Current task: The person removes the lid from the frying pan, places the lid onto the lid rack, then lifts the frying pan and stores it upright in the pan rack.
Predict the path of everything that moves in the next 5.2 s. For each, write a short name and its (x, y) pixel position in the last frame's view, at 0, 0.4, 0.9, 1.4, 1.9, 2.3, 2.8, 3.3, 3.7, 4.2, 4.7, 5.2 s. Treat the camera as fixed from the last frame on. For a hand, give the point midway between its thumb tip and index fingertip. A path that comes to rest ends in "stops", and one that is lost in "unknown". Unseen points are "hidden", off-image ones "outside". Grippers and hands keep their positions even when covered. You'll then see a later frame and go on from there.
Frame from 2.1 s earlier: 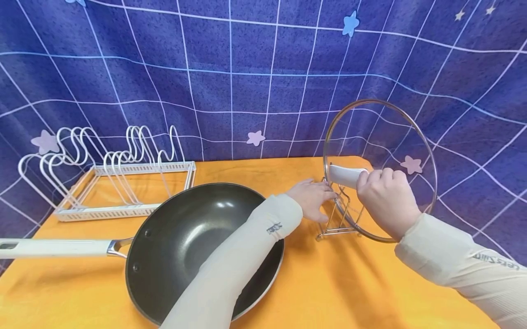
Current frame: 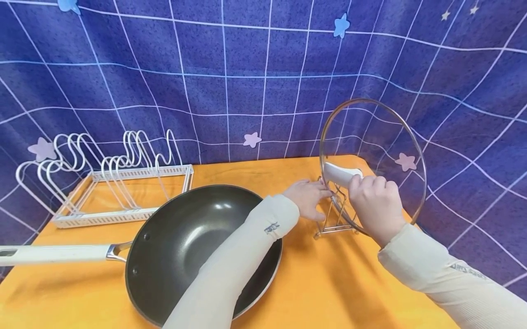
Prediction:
glass lid with white handle: (373, 168) (375, 168) (380, 166) (385, 169) (386, 171) (391, 175) stops
right hand: (360, 184) (366, 181) (376, 179) (380, 180) (380, 182) (384, 185) (384, 189) (368, 192) (328, 210) (284, 233) (271, 239) (267, 246)

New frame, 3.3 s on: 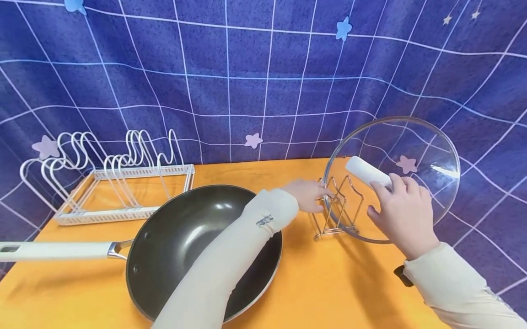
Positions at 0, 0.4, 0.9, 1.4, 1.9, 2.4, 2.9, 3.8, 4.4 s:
black frying pan with white handle: (201, 249) (201, 249) (201, 249) (201, 249) (206, 251) (206, 254) (207, 254) (224, 234) (227, 232)
left hand: (322, 201) (303, 201) (251, 215) (175, 225) (109, 241) (97, 249) (90, 252) (109, 244) (110, 244)
right hand: (368, 193) (329, 211) (285, 233) (271, 239) (268, 246) (268, 248) (272, 250) (286, 229) (282, 232)

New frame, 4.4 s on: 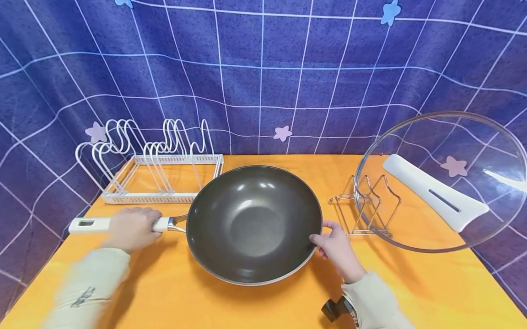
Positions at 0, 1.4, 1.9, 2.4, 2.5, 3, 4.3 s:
black frying pan with white handle: (254, 225) (254, 225) (256, 221) (259, 216) (260, 214) (261, 209) (261, 206)
left hand: (148, 226) (124, 228) (124, 227) (128, 225) (129, 225) (134, 225) (141, 235)
right hand: (310, 230) (306, 241) (308, 236) (312, 228) (312, 225) (314, 216) (304, 216)

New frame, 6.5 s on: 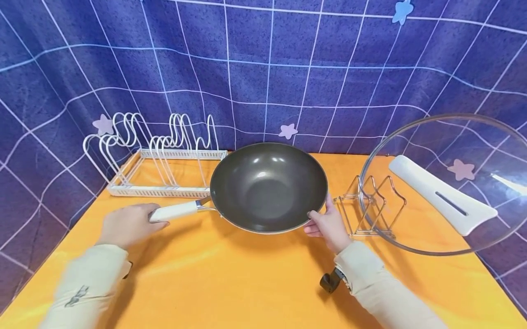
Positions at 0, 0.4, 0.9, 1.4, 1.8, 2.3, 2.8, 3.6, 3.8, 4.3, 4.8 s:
black frying pan with white handle: (268, 188) (269, 189) (268, 189) (269, 187) (268, 185) (274, 177) (274, 174) stops
left hand: (158, 222) (148, 224) (147, 225) (144, 231) (143, 232) (155, 226) (163, 220) (172, 232) (178, 239) (199, 264) (220, 275)
right hand: (313, 202) (308, 208) (305, 213) (306, 208) (306, 200) (310, 188) (307, 185) (312, 183) (317, 182) (306, 195) (261, 231)

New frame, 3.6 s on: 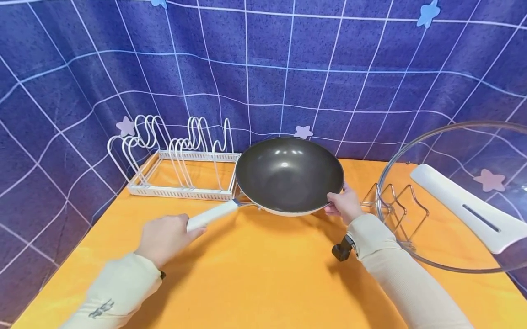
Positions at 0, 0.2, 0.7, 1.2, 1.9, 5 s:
black frying pan with white handle: (289, 176) (290, 177) (289, 179) (287, 178) (286, 178) (282, 157)
left hand: (188, 233) (194, 240) (214, 266) (235, 278) (244, 238) unknown
right hand: (328, 188) (332, 188) (322, 200) (275, 235) (244, 257) (254, 255)

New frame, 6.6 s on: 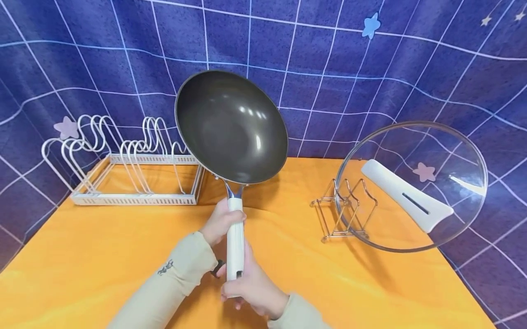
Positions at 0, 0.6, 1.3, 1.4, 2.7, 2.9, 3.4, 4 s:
black frying pan with white handle: (231, 127) (231, 114) (216, 108) (219, 105) (196, 73) (194, 67) (192, 67) (177, 65)
left hand: (238, 213) (236, 206) (230, 210) (230, 210) (239, 198) (237, 198) (237, 199) (233, 195)
right hand: (222, 259) (216, 254) (207, 272) (208, 269) (234, 253) (228, 251) (229, 246) (225, 238)

